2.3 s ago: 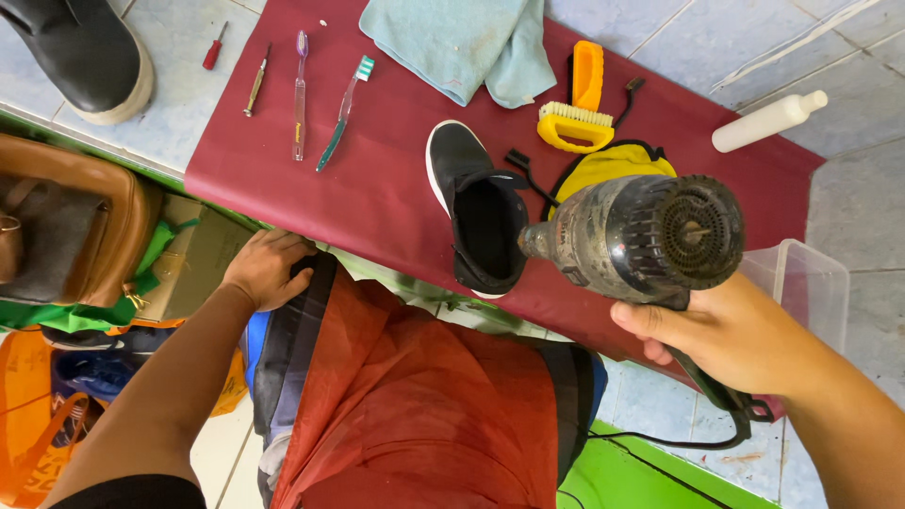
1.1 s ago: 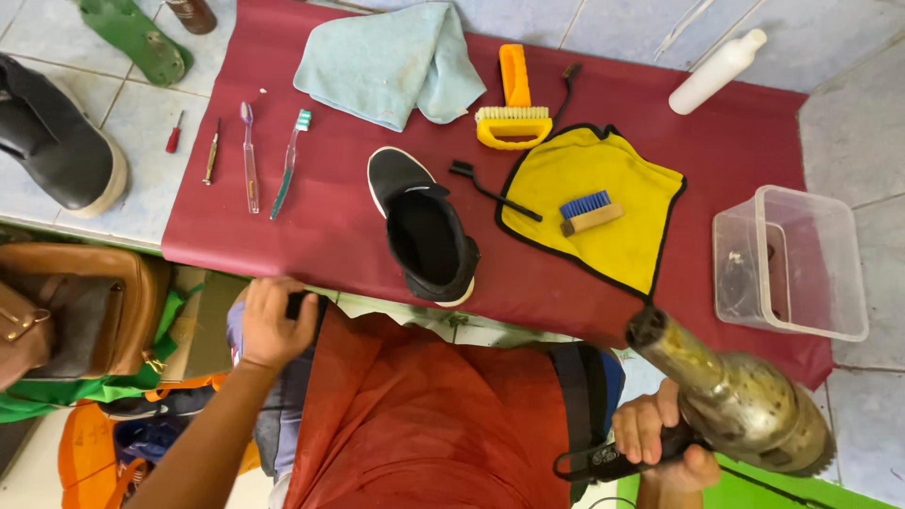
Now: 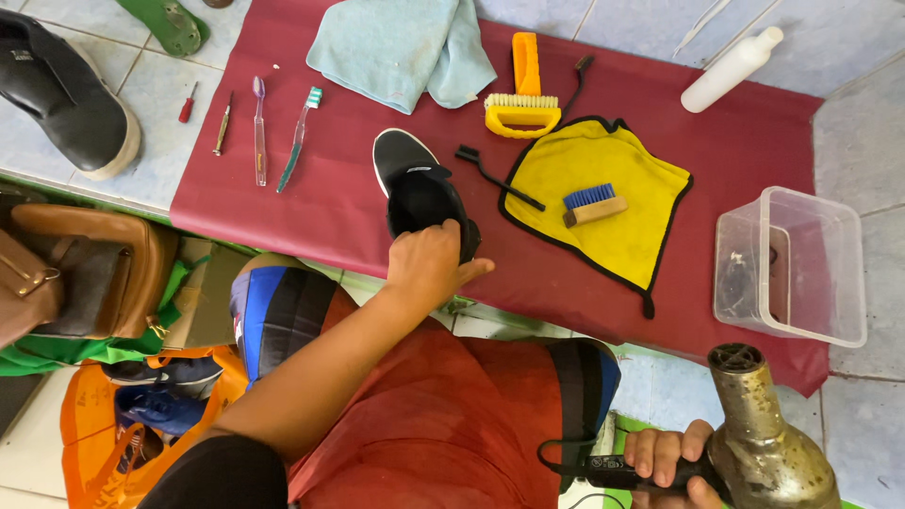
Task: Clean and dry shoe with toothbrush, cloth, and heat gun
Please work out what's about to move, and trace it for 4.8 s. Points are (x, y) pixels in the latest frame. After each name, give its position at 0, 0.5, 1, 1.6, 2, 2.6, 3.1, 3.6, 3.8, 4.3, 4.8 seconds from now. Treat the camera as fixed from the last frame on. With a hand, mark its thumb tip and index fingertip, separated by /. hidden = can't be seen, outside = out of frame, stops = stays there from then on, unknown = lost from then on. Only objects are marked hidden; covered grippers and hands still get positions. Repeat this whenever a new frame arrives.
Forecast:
black sneaker with white sole: (421, 197) (421, 193) (423, 197) (415, 211) (432, 210) (447, 202) stops
worn metallic heat gun: (761, 452) (763, 431) (786, 398) (776, 394) (753, 389) (573, 387) (520, 367) (515, 358) (507, 362) (512, 355) (543, 349)
left hand: (487, 271)/(450, 258) (510, 228)/(444, 193) (489, 292)/(449, 292) (412, 286)/(413, 271) (458, 254)/(441, 257) (444, 230)/(452, 226) (451, 222)/(461, 217) (449, 224)/(460, 221) stops
right hand: (698, 488)/(690, 465) (697, 474)/(691, 449) (716, 447)/(710, 426) (699, 429)/(697, 410) (662, 410)/(667, 394) (568, 423)/(562, 393) (556, 427)/(553, 399) (559, 439)/(557, 412) (560, 438)/(558, 412) (555, 420)/(555, 397) (542, 371)/(544, 351)

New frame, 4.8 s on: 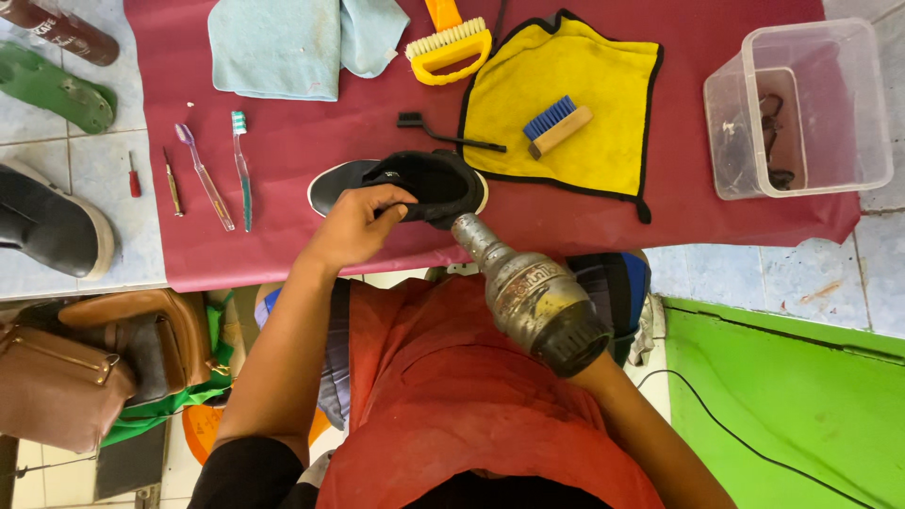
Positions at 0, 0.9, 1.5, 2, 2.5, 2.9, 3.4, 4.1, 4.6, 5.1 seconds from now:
black sneaker with white sole: (402, 184) (382, 200) (378, 200) (384, 203) (370, 210) (348, 211) (354, 214) (359, 206) (349, 205) (371, 204)
worn metallic heat gun: (537, 300) (543, 215) (573, 262) (691, 186) (601, 161) (611, 157) stops
left hand: (403, 218)/(416, 211) (380, 237)/(359, 258) (376, 235)/(360, 256) (410, 239)/(389, 248) (402, 246)/(381, 258) (354, 247)/(334, 252) (372, 209)/(351, 181) (379, 227)/(385, 214) (402, 224)/(384, 205) (315, 167)/(308, 139)
right hand: (539, 324)/(542, 297) (513, 277)/(527, 298) (525, 310)/(541, 326) (651, 229)/(678, 202) (606, 211)/(636, 180) (608, 215)/(641, 175) (409, 204)/(408, 183) (423, 190)/(423, 179) (423, 190)/(423, 180) (428, 191)/(428, 184)

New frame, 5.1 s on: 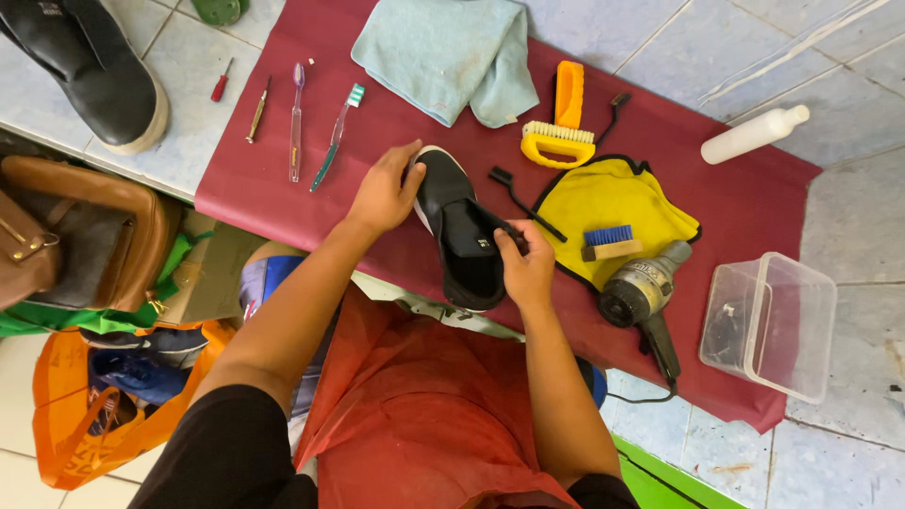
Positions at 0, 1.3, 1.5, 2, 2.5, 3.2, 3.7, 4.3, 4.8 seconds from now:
black sneaker with white sole: (461, 226) (500, 191) (499, 188) (504, 185) (498, 197) (490, 216) (494, 227) (492, 231) (499, 227)
left hand: (429, 171)/(433, 145) (402, 161)/(430, 154) (399, 161)/(428, 151) (412, 173)/(416, 150) (395, 164)/(409, 149) (396, 171)/(412, 165) (413, 172)/(428, 168) (421, 173)/(434, 165) (438, 180)/(439, 158)
right hand: (500, 239)/(503, 233) (565, 268)/(582, 248) (563, 267)/(579, 248) (577, 262)/(580, 241) (552, 271)/(565, 245) (560, 263)/(577, 240) (537, 270)/(560, 284) (527, 274)/(553, 284) (534, 254)/(541, 253)

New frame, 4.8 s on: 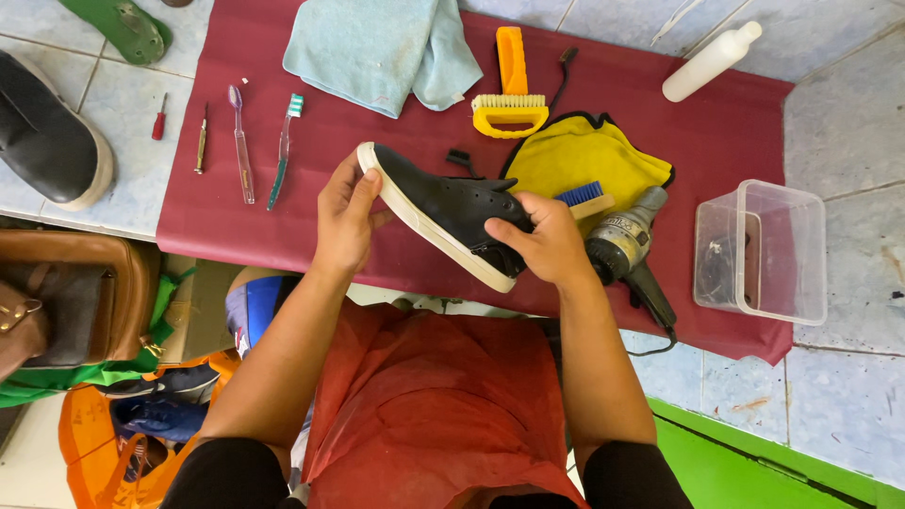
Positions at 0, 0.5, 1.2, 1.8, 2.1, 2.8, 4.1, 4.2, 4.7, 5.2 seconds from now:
black sneaker with white sole: (444, 212) (439, 182) (413, 178) (406, 212) (406, 204) (426, 216) (401, 202) (403, 202) (409, 207) (407, 217)
left hand: (376, 177)/(376, 154) (341, 164)/(339, 152) (335, 143)/(339, 112) (383, 106)/(400, 117) (364, 121)/(388, 112) (410, 155)/(414, 125) (365, 136)/(386, 100) (367, 136)/(389, 99) (380, 124)/(400, 111) (411, 137)/(411, 118)
right hand: (490, 232)/(498, 229) (533, 236)/(541, 216) (513, 224)/(502, 230) (449, 304)/(450, 308) (460, 297)/(460, 303) (448, 237)/(454, 230) (407, 325)/(443, 290) (413, 316)/(441, 290) (431, 315)/(461, 269) (431, 315)/(447, 275)

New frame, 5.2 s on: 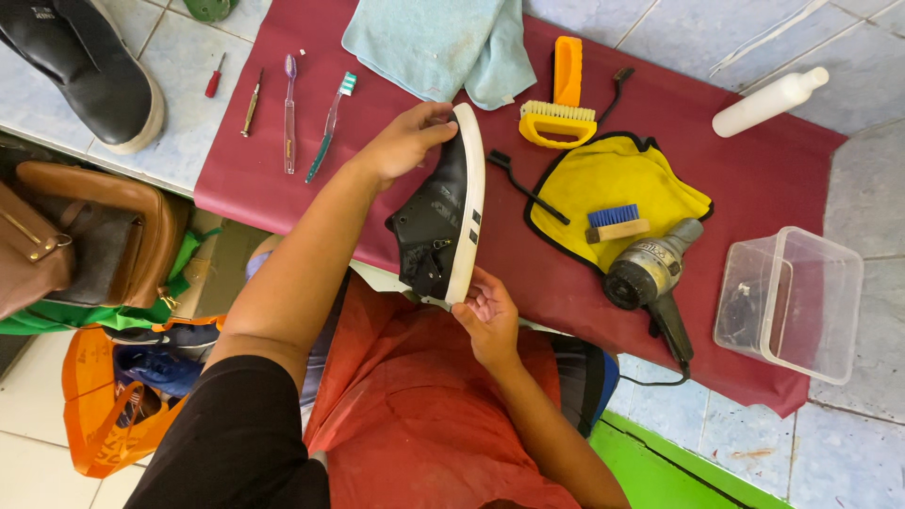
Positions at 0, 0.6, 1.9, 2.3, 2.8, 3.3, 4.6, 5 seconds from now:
black sneaker with white sole: (445, 209) (497, 201) (485, 206) (461, 193) (450, 198) (459, 200) (455, 236) (450, 232)
left hand: (466, 131)/(466, 112) (522, 240)/(512, 138) (460, 121)/(457, 117) (420, 119)/(439, 103) (444, 118)/(459, 98) (427, 156)/(405, 125) (517, 220)/(519, 220) (501, 204)/(504, 203)
right hand: (453, 311)/(474, 273) (466, 275)/(484, 235) (504, 281)/(472, 278) (495, 293)/(491, 264) (472, 300)/(491, 260) (510, 270)/(502, 256) (526, 231)/(525, 232) (513, 246)/(518, 244)

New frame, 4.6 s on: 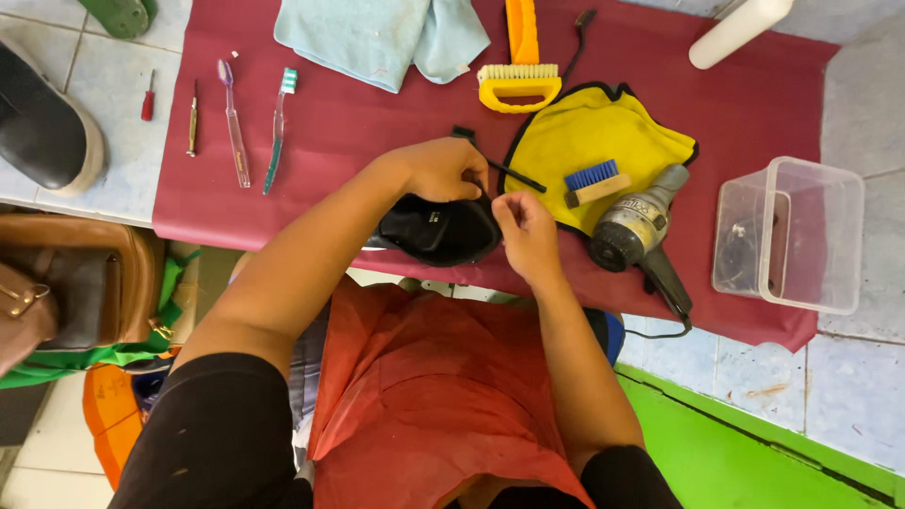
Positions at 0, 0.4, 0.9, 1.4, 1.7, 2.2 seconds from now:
black sneaker with white sole: (424, 229) (417, 227) (423, 222) (406, 228) (408, 227) (403, 220)
left hand: (484, 203)/(487, 202) (465, 189)/(467, 187) (453, 188)/(463, 172) (474, 195)/(476, 186) (373, 193)/(361, 173) (325, 232)/(304, 214)
right hand: (497, 212)/(497, 213) (486, 230)/(493, 225) (483, 230)/(487, 234) (483, 247)/(486, 248) (502, 237)/(500, 228) (599, 262)/(618, 248)

